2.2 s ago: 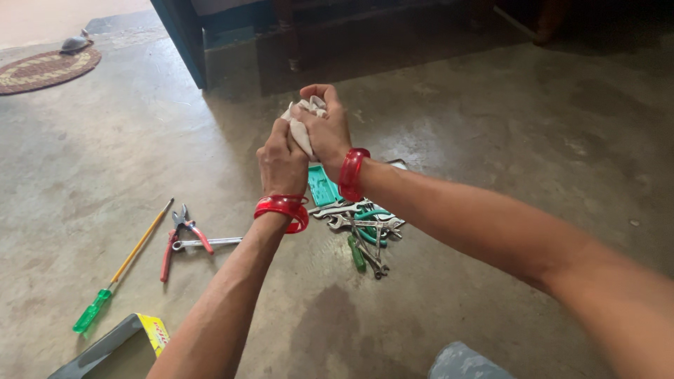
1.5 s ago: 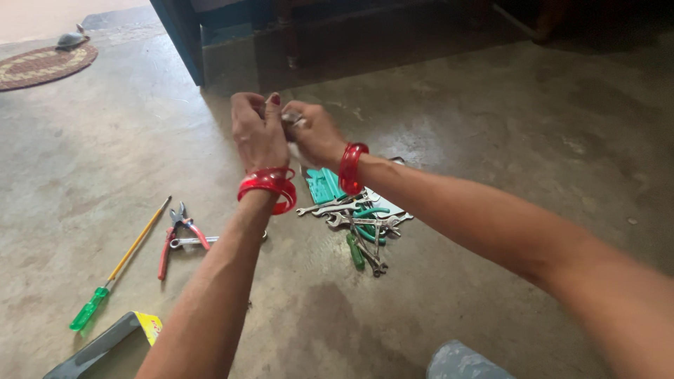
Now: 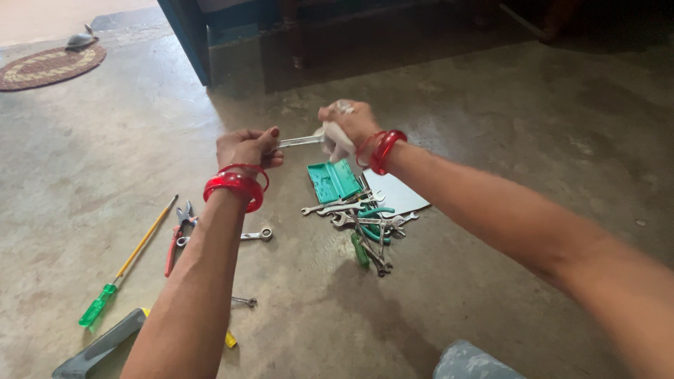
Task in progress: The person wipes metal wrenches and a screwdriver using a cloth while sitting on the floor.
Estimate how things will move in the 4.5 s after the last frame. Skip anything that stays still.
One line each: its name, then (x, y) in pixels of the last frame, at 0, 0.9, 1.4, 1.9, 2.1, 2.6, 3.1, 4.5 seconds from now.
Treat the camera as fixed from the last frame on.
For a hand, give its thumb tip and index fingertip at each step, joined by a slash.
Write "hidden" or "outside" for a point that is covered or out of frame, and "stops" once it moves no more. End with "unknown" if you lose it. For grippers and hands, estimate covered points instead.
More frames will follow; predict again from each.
white cloth: (336, 135) (307, 128) (305, 145) (301, 146) (310, 168) (310, 160) (305, 153) (309, 119)
small silver open-end wrench: (299, 141) (309, 105) (293, 130) (282, 127) (281, 146) (282, 148) (283, 137) hidden
left hand: (275, 127)/(273, 137) (297, 148)/(310, 143) (297, 121)/(292, 129) (283, 114)/(279, 124) (271, 113)/(268, 122) (275, 119)/(270, 128) (282, 119)/(278, 128) (299, 139)/(313, 143)
right hand: (321, 111)/(325, 118) (301, 105)/(299, 114) (292, 155)/(291, 142) (285, 149)/(285, 147) (296, 164)/(300, 164) (292, 158)/(296, 160) (288, 154)/(291, 153) (303, 96)/(301, 102)

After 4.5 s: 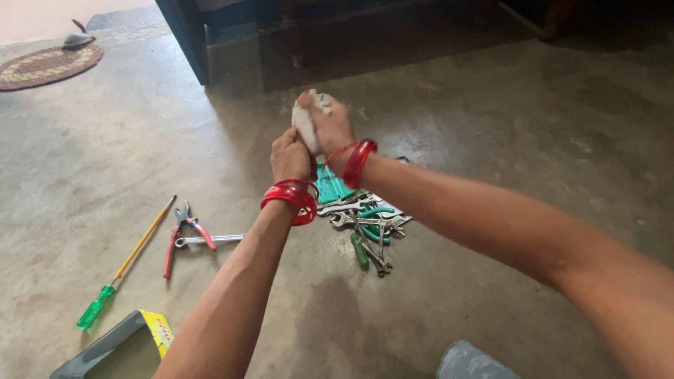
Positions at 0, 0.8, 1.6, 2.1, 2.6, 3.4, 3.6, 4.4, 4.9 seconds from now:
white cloth: (307, 120) (314, 125) (306, 189) (289, 254) (277, 252) (354, 227) (347, 203) (323, 250) (318, 246)
small silver open-end wrench: hidden (301, 125) (286, 199) (270, 265) (198, 317) stops
large double open-end wrench: (366, 221) (366, 221) (366, 221) (366, 221) (366, 221) (328, 214) (347, 215) (365, 220) (365, 220)
left hand: (298, 140)/(312, 144) (296, 128)/(296, 148) (286, 190)/(286, 197) (259, 255)/(257, 253) (243, 272)/(233, 267) (336, 240)/(330, 234) (344, 240)/(336, 231) (298, 259)/(297, 250) (316, 274)/(302, 255)
right hand: (301, 97)/(300, 102) (306, 90)/(304, 104) (293, 171)/(296, 179) (273, 243)/(277, 244) (267, 253)/(270, 249) (349, 218)/(357, 212) (342, 196)/(348, 194) (318, 244)/(319, 233) (326, 248)/(320, 241)

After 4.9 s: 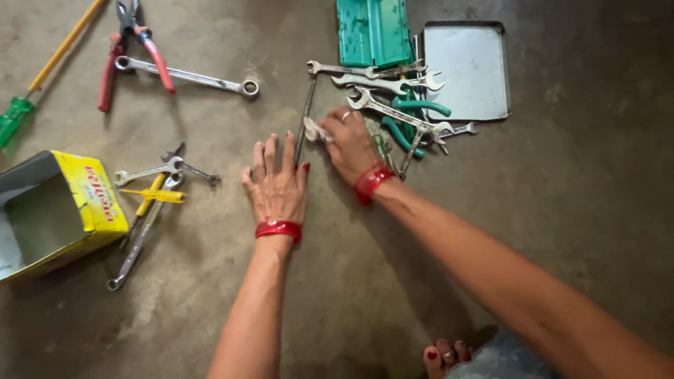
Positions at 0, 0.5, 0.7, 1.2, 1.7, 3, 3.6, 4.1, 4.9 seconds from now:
white cloth: (315, 131) (285, 145) (293, 89) (296, 79) (295, 86) (288, 131) (286, 148) (299, 103) (301, 102)
dark ring wrench: (305, 118) (300, 114) (296, 122) (296, 118) (297, 122) (302, 109) (301, 113) (293, 130) (292, 129)
left hand: (303, 168)/(288, 137) (291, 167)/(282, 146) (291, 165)/(281, 140) (290, 164)/(281, 141) (290, 165)/(281, 140) (290, 164)/(281, 141) (290, 166)/(282, 145) (286, 165)/(276, 165) (272, 162)/(267, 163)
right hand: (325, 137)/(319, 124) (299, 148)/(286, 140) (297, 94)/(295, 87) (300, 85)/(298, 80) (305, 87)/(302, 82) (302, 138)/(294, 127) (299, 152)/(291, 144) (306, 108)/(300, 100) (313, 104)/(303, 98)

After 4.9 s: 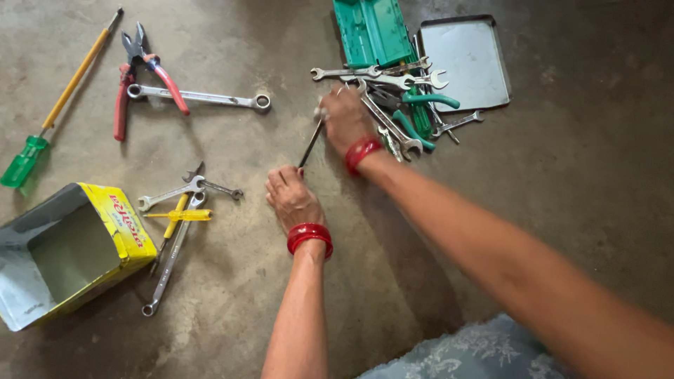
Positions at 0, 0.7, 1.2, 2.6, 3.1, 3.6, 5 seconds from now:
white cloth: (320, 111) (298, 154) (311, 125) (316, 119) (309, 138) stops
right hand: (332, 111)/(322, 107) (312, 151)/(307, 149) (320, 129)/(313, 124) (328, 125)/(319, 124) (319, 142)/(313, 142) (324, 146)/(314, 142) (324, 144)/(315, 137)

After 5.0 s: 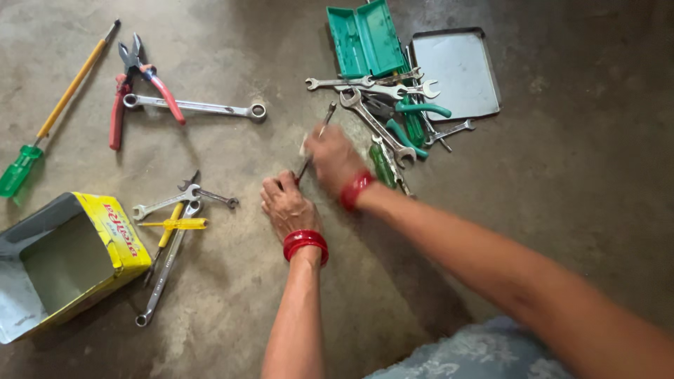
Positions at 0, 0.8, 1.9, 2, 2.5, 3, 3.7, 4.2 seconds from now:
white cloth: (306, 146) (316, 132) (324, 110) (323, 112) (306, 141) (313, 161) (302, 147) (295, 133)
dark ring wrench: (313, 145) (314, 150) (314, 144) (310, 150) (287, 150) (300, 159) (308, 167) (304, 163)
left hand: (292, 187)/(291, 177) (304, 180)/(294, 184) (293, 186)/(292, 177) (290, 193)/(288, 178) (292, 178)/(256, 163) (311, 179)/(295, 153) (313, 191)/(302, 160) (311, 182)/(300, 157)
right hand: (319, 152)/(309, 145) (328, 134)/(319, 129) (337, 111)/(326, 106) (330, 124)/(320, 118) (308, 139)/(310, 136) (311, 161)/(311, 150) (305, 149)/(300, 140) (305, 146)/(298, 141)

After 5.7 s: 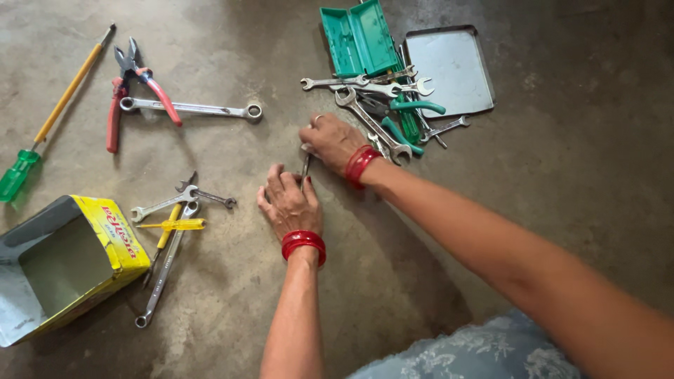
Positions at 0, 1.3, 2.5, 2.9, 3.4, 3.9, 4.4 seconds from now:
white cloth: (306, 145) (309, 150) hidden (303, 157) (318, 133) (311, 142) (316, 132)
left hand: (306, 179)/(296, 176) (295, 188)/(296, 177) (286, 186)/(283, 179) (284, 187)/(283, 180) (288, 195)/(286, 178) (286, 191)/(290, 177) (288, 187)/(290, 176)
right hand: (307, 146)/(310, 140) (313, 151)/(311, 148) (299, 174)/(297, 171) (309, 157)/(307, 155) (323, 127)/(322, 121) (311, 138)/(311, 135) (314, 130)/(315, 127)

